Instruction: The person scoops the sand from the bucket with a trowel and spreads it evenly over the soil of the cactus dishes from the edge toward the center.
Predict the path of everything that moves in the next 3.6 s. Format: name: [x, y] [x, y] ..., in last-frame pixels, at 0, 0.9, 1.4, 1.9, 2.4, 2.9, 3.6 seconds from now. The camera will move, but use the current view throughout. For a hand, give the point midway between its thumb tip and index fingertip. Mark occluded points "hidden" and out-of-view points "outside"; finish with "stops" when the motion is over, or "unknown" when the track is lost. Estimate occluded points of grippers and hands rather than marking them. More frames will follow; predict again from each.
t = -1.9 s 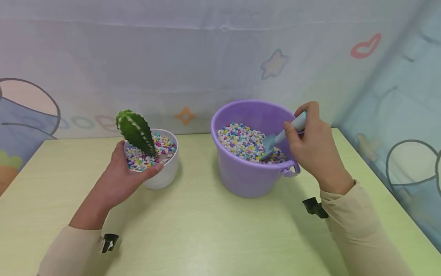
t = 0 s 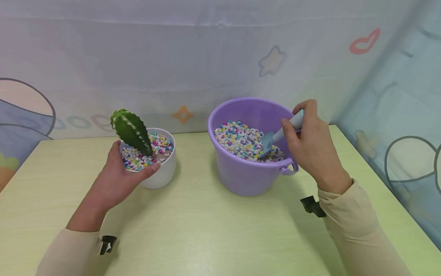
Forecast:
right hand: [284, 118] [281, 120] [284, 118] [280, 119] [284, 117] [287, 111] [282, 128]

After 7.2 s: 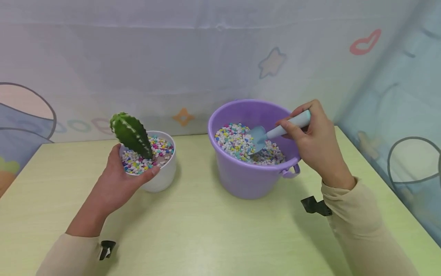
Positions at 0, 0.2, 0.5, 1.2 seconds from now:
right hand: [281, 121] [281, 121] [277, 131] [277, 123]

